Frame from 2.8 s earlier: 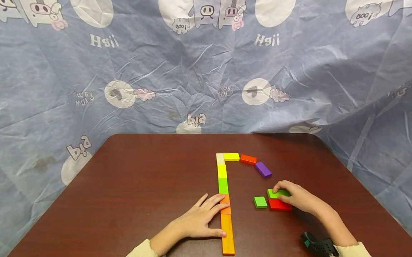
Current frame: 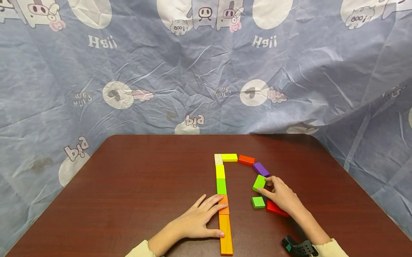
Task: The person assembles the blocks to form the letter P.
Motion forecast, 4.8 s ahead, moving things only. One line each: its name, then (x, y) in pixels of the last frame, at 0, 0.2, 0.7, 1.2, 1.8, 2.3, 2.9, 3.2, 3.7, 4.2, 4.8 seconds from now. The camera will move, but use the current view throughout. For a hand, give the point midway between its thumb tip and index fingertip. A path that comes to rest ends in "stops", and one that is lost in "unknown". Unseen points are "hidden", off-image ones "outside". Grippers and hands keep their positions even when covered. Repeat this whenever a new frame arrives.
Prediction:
small green square block: (258, 203) (258, 203) (250, 200) (233, 192) stops
long red block: (277, 208) (277, 208) (277, 208) (277, 208) (264, 203) (255, 200) (244, 192) stops
right hand: (267, 186) (273, 191) (254, 201) (237, 194) (267, 200) (256, 205) (245, 200) (255, 189) (265, 186) (268, 179) (270, 177)

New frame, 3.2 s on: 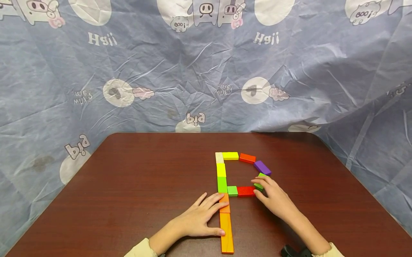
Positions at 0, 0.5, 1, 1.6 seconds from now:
right hand: (257, 188) (266, 185) (269, 177) (271, 176)

